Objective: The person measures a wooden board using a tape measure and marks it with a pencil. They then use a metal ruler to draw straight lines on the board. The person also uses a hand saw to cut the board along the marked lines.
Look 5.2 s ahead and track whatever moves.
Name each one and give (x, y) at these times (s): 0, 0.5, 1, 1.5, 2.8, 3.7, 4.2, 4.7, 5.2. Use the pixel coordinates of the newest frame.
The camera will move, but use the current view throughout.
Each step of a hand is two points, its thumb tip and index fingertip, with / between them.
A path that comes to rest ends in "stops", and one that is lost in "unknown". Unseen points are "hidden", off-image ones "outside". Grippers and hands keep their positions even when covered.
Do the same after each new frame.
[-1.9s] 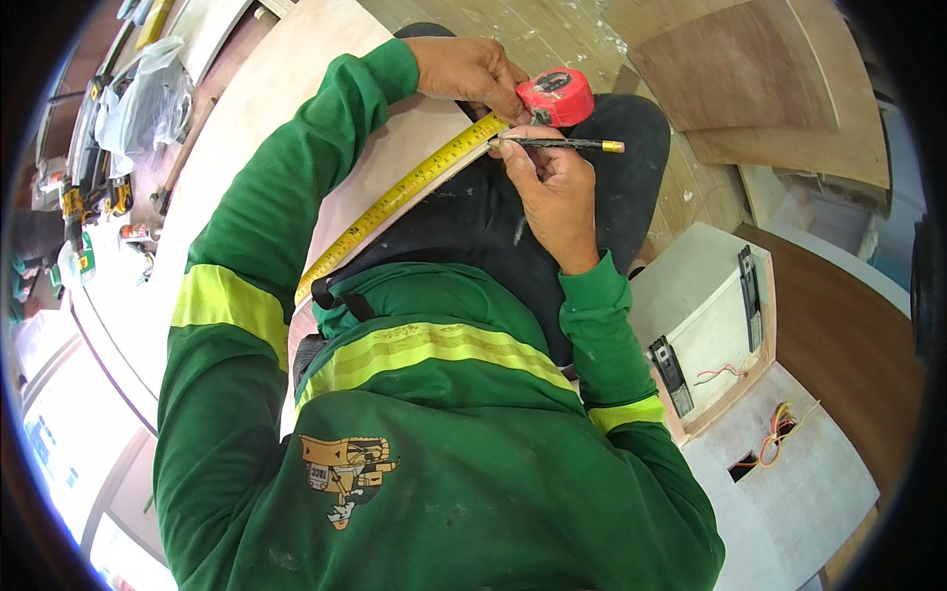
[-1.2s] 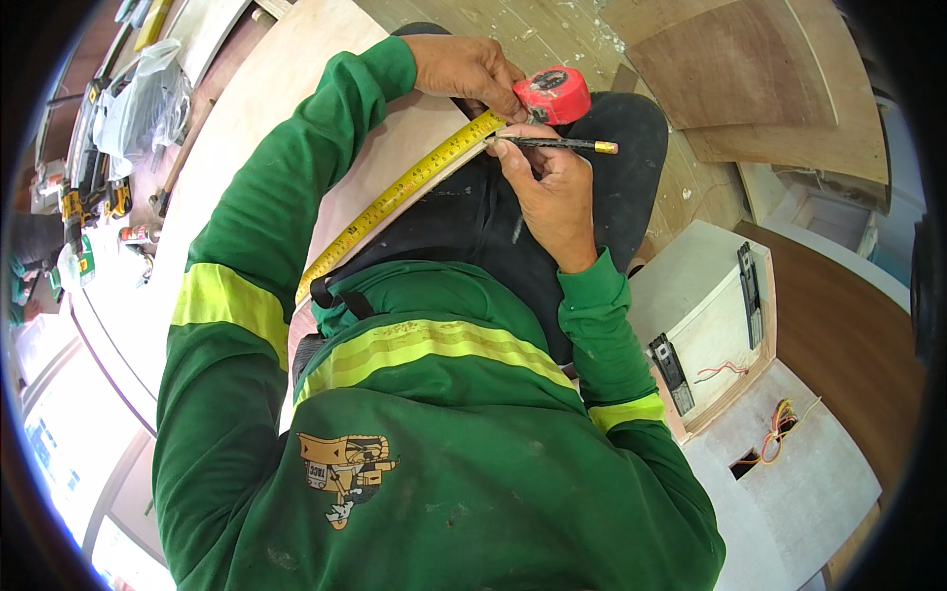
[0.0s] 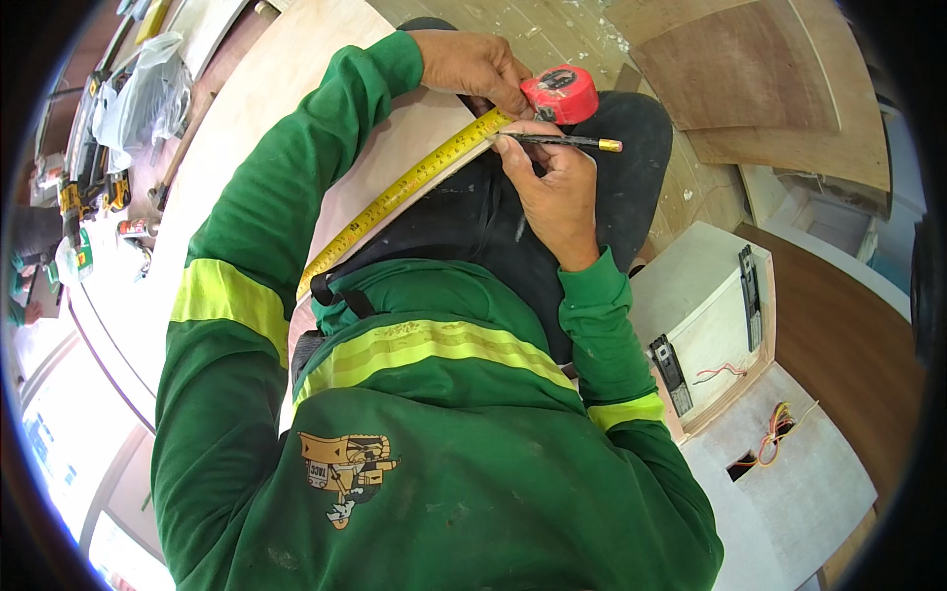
red tape measure: (561, 95) (563, 97) (571, 106) (469, 21) outside outside outside stops
black pencil with yellow end: (561, 140) (587, 156) (578, 127) (526, 20) hidden hidden outside outside outside
left hand: (525, 117)/(504, 125) (527, 121)/(505, 125) (554, 119)/(524, 105) (267, 307)/(282, 314) (170, 171)/(180, 169) outside outside outside outside
right hand: (503, 145)/(505, 130) (537, 149)/(536, 133) (539, 108)/(541, 77) (471, 18)/(480, 10) outside outside outside outside outside

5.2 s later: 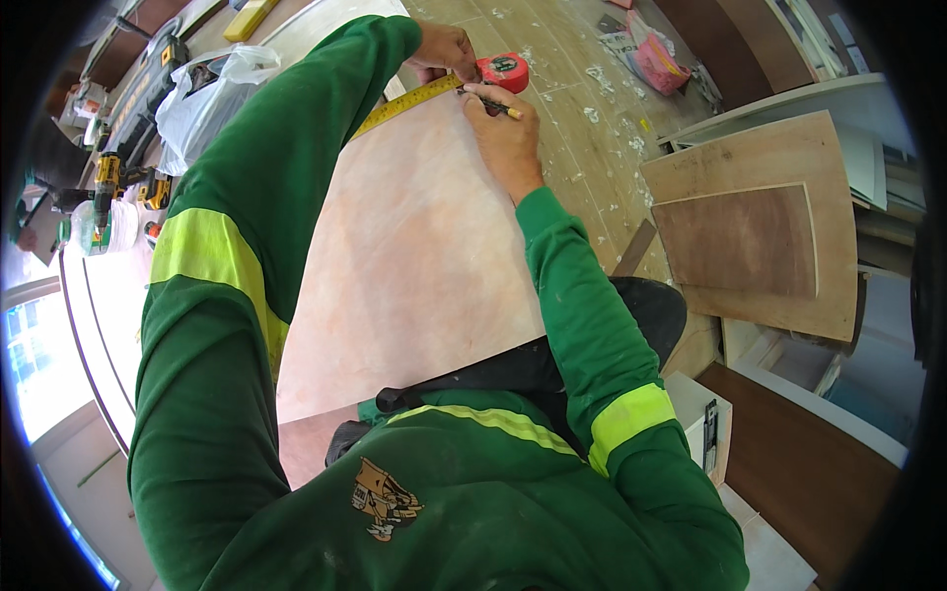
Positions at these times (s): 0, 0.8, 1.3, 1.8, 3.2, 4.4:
red tape measure: (503, 72) (503, 70) (502, 71) (502, 70) (333, 330) hidden
black pencil with yellow end: (493, 103) (494, 102) (493, 103) (491, 101) (341, 339) (635, 288)
left hand: (471, 82)/(470, 88) (473, 80)/(470, 88) (471, 81)/(468, 88) (471, 81)/(467, 88) (270, 425)/(274, 426) (316, 390)/(323, 397)
right hand: (467, 99)/(469, 91) (467, 97)/(469, 91) (467, 97)/(469, 90) (467, 96)/(468, 92) (320, 366)/(322, 323) (664, 268)/(604, 259)

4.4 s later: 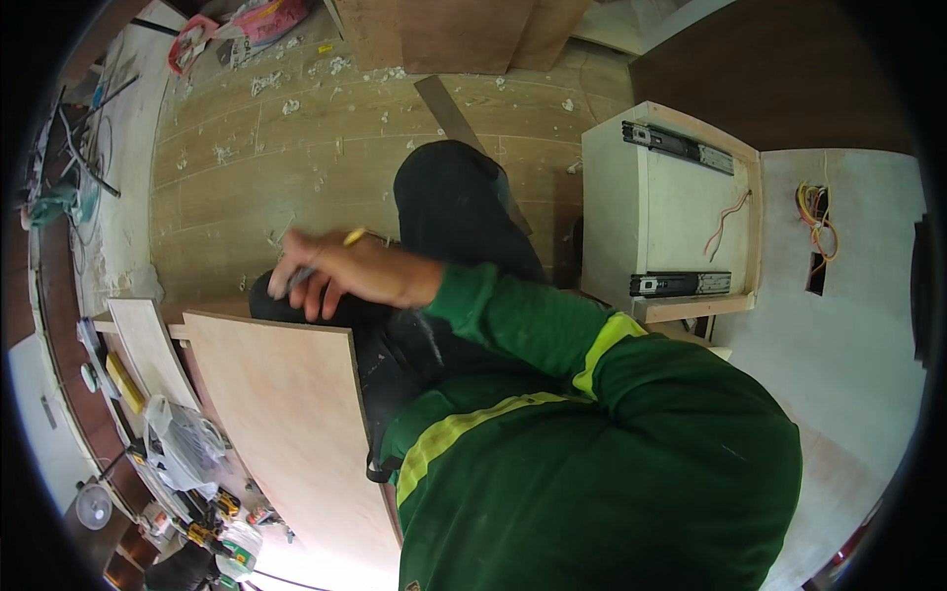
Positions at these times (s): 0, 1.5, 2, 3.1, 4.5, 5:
black pencil with yellow end: (329, 254) hidden (425, 184) outside hidden hidden
left hand: (387, 489)/(402, 484) (220, 281)/(223, 311) (245, 274)/(243, 275) (395, 398)/(397, 382) (112, 307)/(125, 298) unknown
right hand: (300, 226)/(288, 284) (333, 162)/(333, 163) (412, 196)/(419, 193) (212, 30)/(253, 20) (129, 77)/(144, 71) (108, 97)/(116, 97)

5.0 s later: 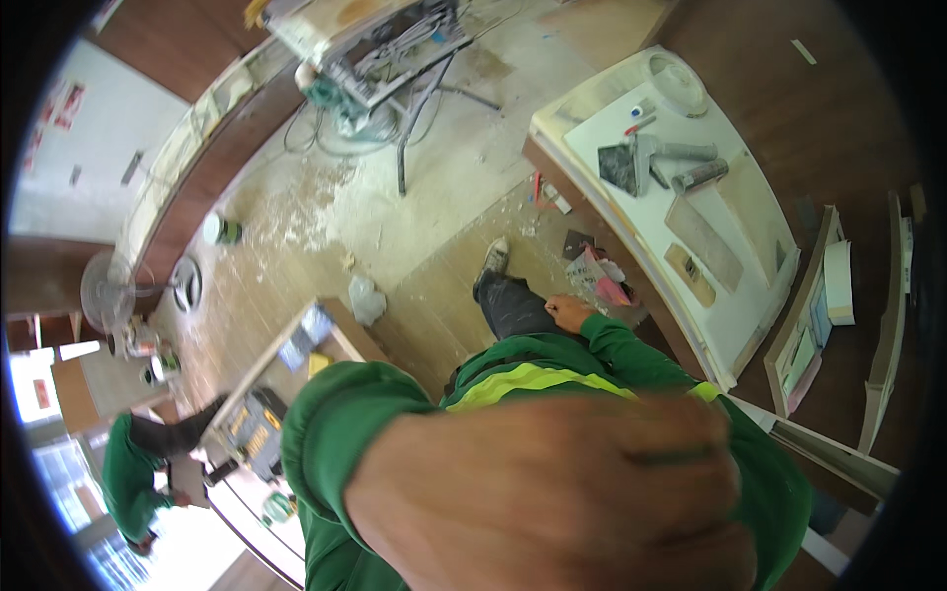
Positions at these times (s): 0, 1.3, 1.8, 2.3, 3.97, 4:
left hand: outside/(738, 578) outside outside outside outside outside
right hand: (549, 311)/(548, 309) (530, 121)/(526, 129) (552, 106)/(555, 114) (620, 38)/(617, 43) (691, 33)/(688, 35) (696, 29)/(693, 31)

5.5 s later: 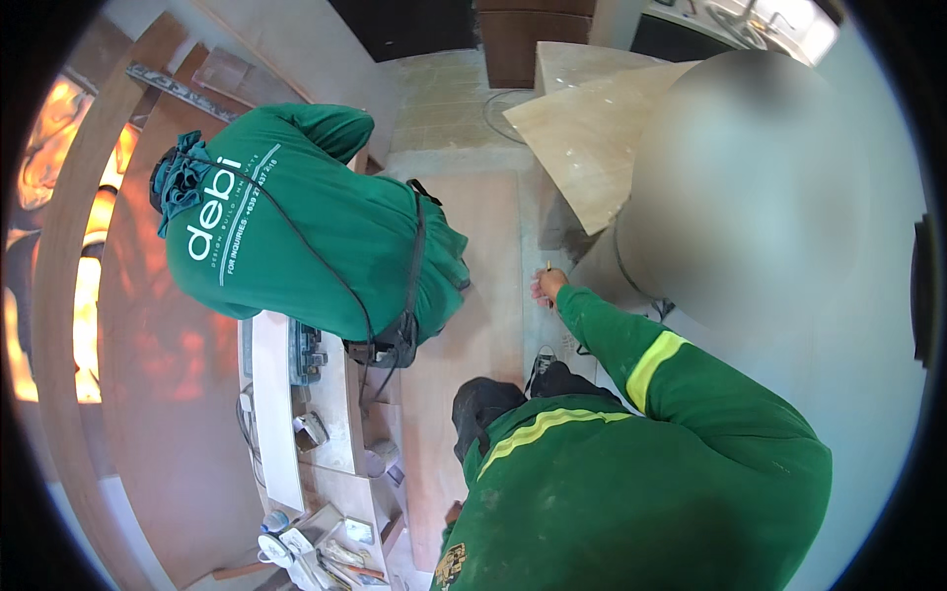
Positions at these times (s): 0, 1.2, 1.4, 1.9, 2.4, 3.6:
black pencil with yellow end: (549, 281) (460, 136) (453, 130) (438, 105) (308, 119) (309, 44)
hand saw with wooden handle: hidden (288, 139) (288, 139) (288, 139) (279, 135) (216, 74)
left hand: (453, 469)/(457, 471) (496, 428)/(501, 427) (517, 387)/(520, 385) (443, 319)/(446, 319) (325, 230)/(324, 235) (192, 53)/(158, 146)
right hand: (534, 273)/(529, 278) (445, 129)/(446, 138) (438, 124)/(439, 133) (419, 102)/(421, 111) (307, 124)/(308, 120) (308, 51)/(292, 47)

